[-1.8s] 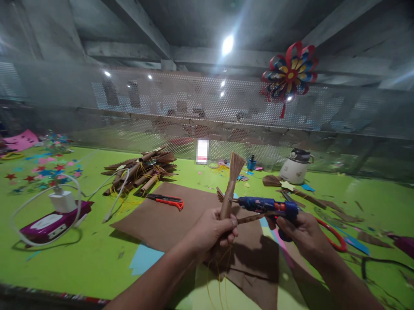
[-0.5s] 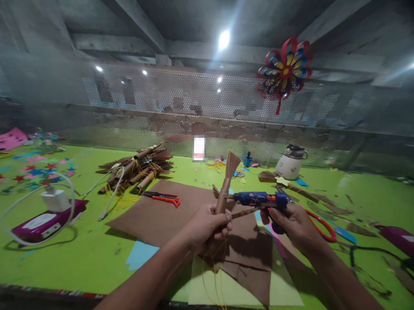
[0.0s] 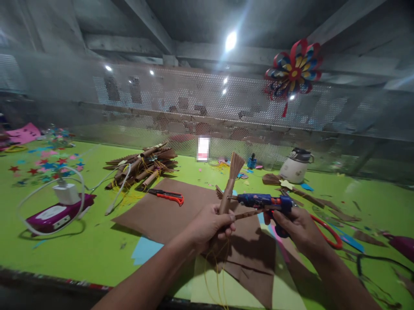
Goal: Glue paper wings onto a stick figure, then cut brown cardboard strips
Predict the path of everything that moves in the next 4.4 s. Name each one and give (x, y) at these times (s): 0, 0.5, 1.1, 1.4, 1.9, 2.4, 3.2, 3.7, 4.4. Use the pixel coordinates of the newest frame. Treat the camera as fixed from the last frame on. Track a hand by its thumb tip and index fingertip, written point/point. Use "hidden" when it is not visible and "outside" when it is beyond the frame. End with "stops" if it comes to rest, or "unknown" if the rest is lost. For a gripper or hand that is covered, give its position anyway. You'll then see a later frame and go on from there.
brown winged stick figure: (225, 204) (223, 205) (213, 197) (212, 195) (223, 201) (224, 201) (222, 200) stops
blue hot glue gun: (269, 206) (267, 206) (265, 216) (291, 234) stops
left hand: (237, 219)/(233, 218) (235, 218)/(230, 218) (227, 204)/(224, 204) (227, 204)/(223, 203) (230, 212)/(232, 209) (230, 209)/(232, 211) (230, 204)/(231, 211) (229, 203)/(231, 209) (226, 202)/(229, 209)
right hand: (271, 213)/(269, 225) (270, 214)/(268, 223) (266, 211)/(262, 203) (225, 201)/(227, 203) (239, 197)/(239, 194) (236, 201)/(235, 199) (234, 201)/(235, 199) (234, 203)/(235, 201) (232, 204)/(232, 201)

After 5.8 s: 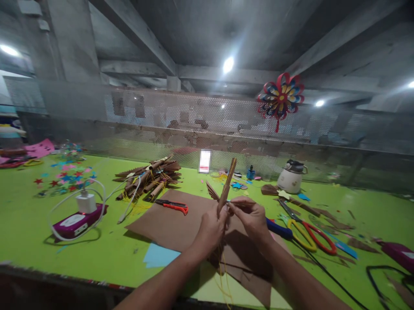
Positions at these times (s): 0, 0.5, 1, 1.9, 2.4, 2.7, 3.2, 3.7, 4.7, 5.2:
brown winged stick figure: (221, 206) (221, 203) (221, 204) (245, 211) (242, 214) (235, 212) (208, 203) (210, 199) (209, 200) (214, 199)
blue hot glue gun: (278, 228) (278, 228) (278, 228) (278, 228) (278, 228) (278, 228) (278, 228) (278, 228) (276, 209) (259, 190)
right hand: (230, 207)/(232, 205) (240, 211)/(238, 193) (245, 209)/(240, 199) (253, 200)/(251, 201) (248, 199)/(248, 201) (250, 194)/(245, 200) (225, 218)/(225, 224) (238, 207)/(240, 217) (274, 215)/(272, 210) (262, 192)/(250, 197)

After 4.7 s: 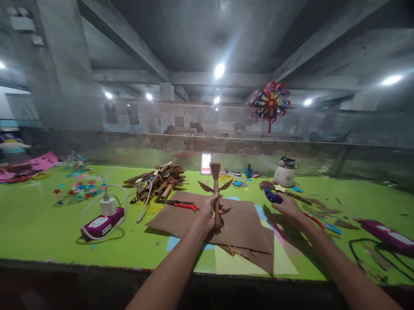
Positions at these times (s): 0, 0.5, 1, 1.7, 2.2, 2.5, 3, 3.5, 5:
brown winged stick figure: (216, 195) (221, 194) (224, 191) (226, 192) stops
blue hot glue gun: (273, 197) (258, 180) (257, 182) (256, 182) (254, 185) (253, 186) (253, 186) (252, 187) (250, 190)
left hand: (218, 193)/(222, 196) (224, 192)/(224, 195) (228, 192)/(229, 195) (229, 192)/(229, 198) (229, 192)/(229, 198) (229, 191)/(229, 197) stops
right hand: (272, 204)/(270, 201) (260, 184)/(251, 189) (258, 189)/(252, 201) (255, 192)/(250, 204) (253, 195)/(251, 206) (252, 197)/(251, 207) (251, 199)/(253, 207) (250, 199)/(251, 204) (250, 202)/(249, 206)

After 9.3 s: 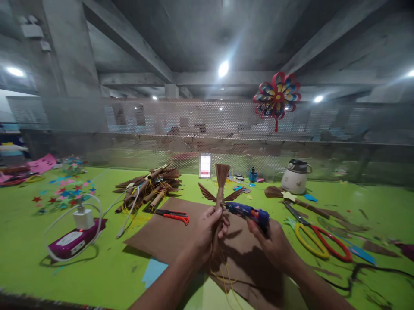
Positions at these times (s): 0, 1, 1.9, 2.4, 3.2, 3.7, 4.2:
blue hot glue gun: (251, 214) (257, 212) (278, 236) stops
left hand: (224, 209)/(224, 213) (220, 208)/(222, 211) (215, 204)/(218, 205) (218, 204)/(222, 206) (221, 207)/(224, 206) (220, 204)/(222, 206) (229, 211)/(223, 209)
right hand: (249, 222)/(251, 230) (254, 219)/(255, 227) (238, 220)/(237, 225) (221, 226)/(220, 227) (235, 218)/(236, 204) (244, 209)/(239, 210) (236, 219)/(233, 214)

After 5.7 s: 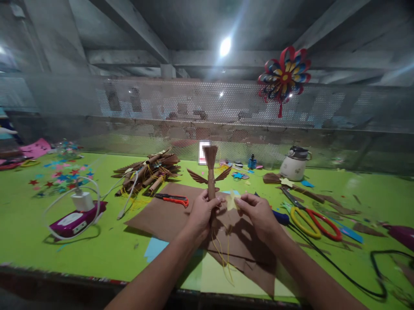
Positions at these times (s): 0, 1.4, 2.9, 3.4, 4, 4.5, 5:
brown winged stick figure: (212, 191) (221, 191) (228, 195) stops
pale yellow paper star: (232, 201) (232, 203) (229, 191) stops
left hand: (225, 197)/(220, 190) (229, 203)/(229, 197) (226, 209)/(231, 207) (227, 210)/(232, 208) (228, 208)/(233, 209) (233, 198)/(232, 212) (230, 197)/(230, 211)
right hand: (236, 200)/(239, 208) (239, 205)/(238, 205) (234, 197)/(232, 197) (235, 192)/(236, 198) (236, 191)/(239, 201) (234, 192)/(238, 203) (238, 196)/(237, 202)

